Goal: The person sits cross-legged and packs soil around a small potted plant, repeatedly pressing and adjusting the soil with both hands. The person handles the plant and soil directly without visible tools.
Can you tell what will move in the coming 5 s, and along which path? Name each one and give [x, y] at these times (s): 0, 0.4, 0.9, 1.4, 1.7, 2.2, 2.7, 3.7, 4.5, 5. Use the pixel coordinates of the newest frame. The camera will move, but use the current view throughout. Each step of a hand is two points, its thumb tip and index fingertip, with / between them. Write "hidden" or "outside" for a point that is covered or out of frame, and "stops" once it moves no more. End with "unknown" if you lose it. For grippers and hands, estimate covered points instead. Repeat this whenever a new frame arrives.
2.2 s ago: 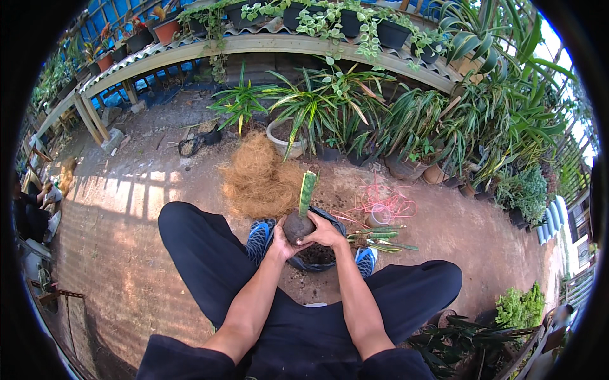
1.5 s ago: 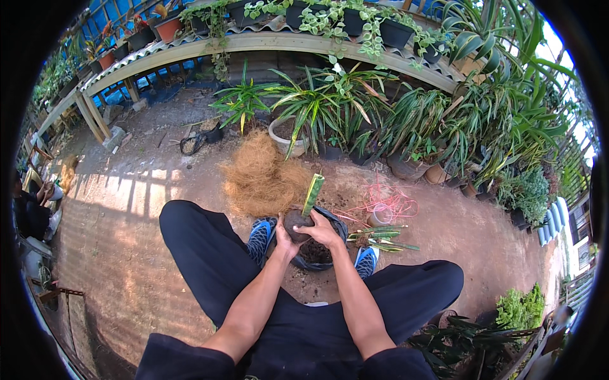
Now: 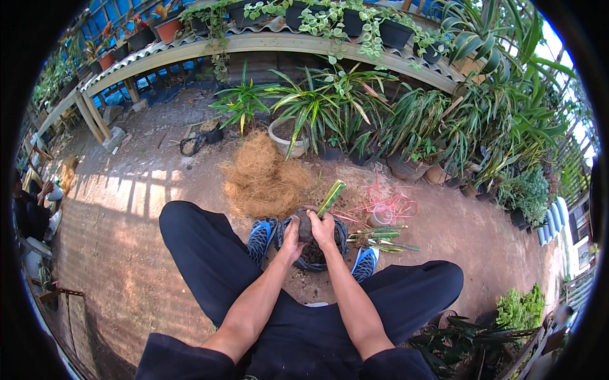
right hand: [306, 211]/[306, 207] [299, 219]/[302, 207] [305, 216]/[306, 209] [301, 223]/[300, 214] [310, 211]/[310, 206] [303, 215]/[305, 204] [300, 217]/[304, 210] [299, 219]/[302, 212] [297, 219]/[299, 213] [305, 212]/[309, 213]

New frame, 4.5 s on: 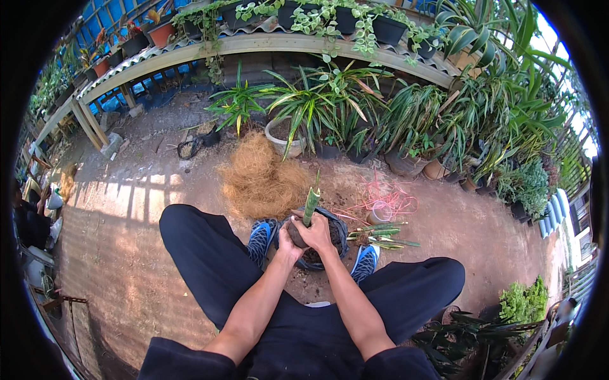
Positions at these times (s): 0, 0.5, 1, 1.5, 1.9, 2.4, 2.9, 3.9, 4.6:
right hand: [295, 219]/[297, 213] [304, 211]/[308, 213] [297, 224]/[301, 216] [296, 220]/[297, 211] [297, 216]/[298, 211] [307, 214]/[307, 210] [305, 215]/[306, 212] [307, 223]/[307, 217] [308, 217]/[310, 213]

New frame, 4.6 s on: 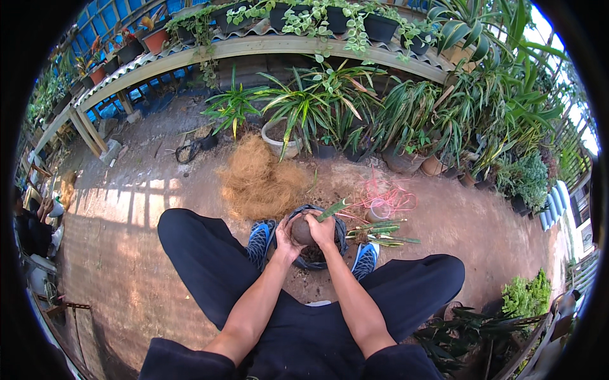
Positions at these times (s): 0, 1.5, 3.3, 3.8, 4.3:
right hand: [306, 217]/[308, 212] [311, 199]/[308, 207] [292, 245]/[303, 211] [292, 236]/[297, 212] [291, 219]/[301, 208]

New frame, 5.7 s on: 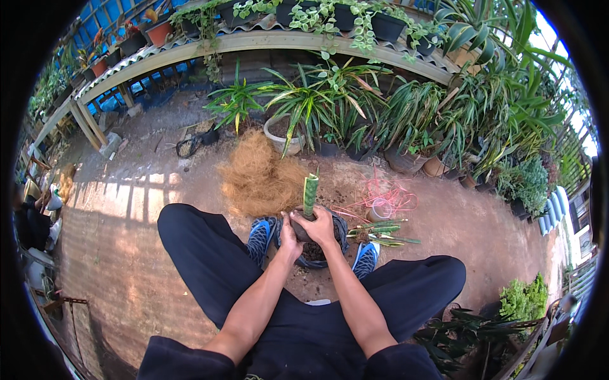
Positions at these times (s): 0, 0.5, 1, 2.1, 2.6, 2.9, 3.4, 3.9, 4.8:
left hand: [284, 211]/[302, 208] [287, 213]/[303, 211] [290, 214]/[305, 213] [290, 210]/[299, 207] [292, 210]/[298, 210] [289, 212]/[294, 212] [286, 206]/[298, 207] [286, 213]/[294, 213] [295, 206]/[306, 209]
right hand: [295, 212]/[302, 207] [300, 214]/[303, 210] [292, 219]/[303, 211] [319, 206]/[312, 205] [321, 209]/[313, 212] [314, 210]/[308, 212] [317, 204]/[311, 205] [312, 207]/[310, 209] [319, 207]/[304, 215]

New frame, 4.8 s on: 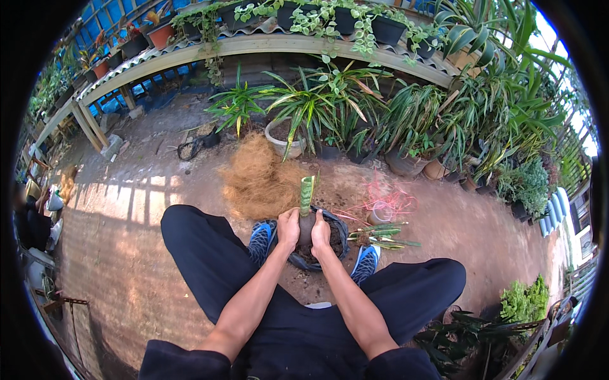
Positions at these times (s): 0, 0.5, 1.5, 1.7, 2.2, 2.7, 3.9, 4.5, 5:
left hand: [296, 209]/[306, 212] [278, 207]/[289, 206] [281, 208]/[290, 211] [291, 212]/[300, 211] [284, 211]/[294, 213] [280, 210]/[293, 213] [285, 207]/[290, 209] [287, 209]/[302, 209] [285, 207]/[293, 211]
right hand: [320, 210]/[305, 218] [315, 209]/[307, 215] [328, 203]/[311, 209] [316, 200]/[310, 208] [330, 208]/[311, 215] [307, 205]/[306, 211] [326, 207]/[316, 215] [320, 195]/[312, 204] [324, 203]/[313, 209]

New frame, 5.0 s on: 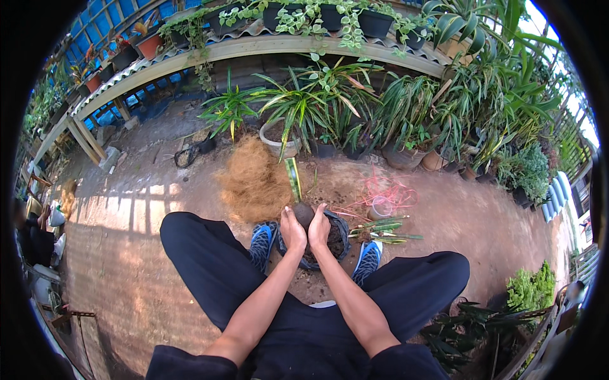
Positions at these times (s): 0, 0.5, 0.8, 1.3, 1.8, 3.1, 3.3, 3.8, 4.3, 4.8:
soil ball with snake plant cutting: [303, 216] [299, 223] [306, 225] [306, 226] [309, 221] [303, 227] [303, 228] [304, 231] [301, 223] [306, 226]
left hand: [283, 208]/[292, 212] [278, 208]/[292, 208] [268, 211]/[282, 205] [291, 220]/[303, 214] [285, 214]/[300, 208] [286, 212]/[302, 214] [289, 213]/[303, 218] [290, 216]/[306, 213] [284, 216]/[297, 209] [286, 216]/[301, 213]
right hand: [321, 201]/[311, 208] [306, 201]/[306, 209] [331, 203]/[313, 212] [304, 204]/[305, 208] [325, 193]/[315, 202] [307, 204]/[308, 212] [304, 206]/[307, 212] [293, 214]/[297, 213] [309, 198]/[309, 207] [311, 200]/[313, 208]

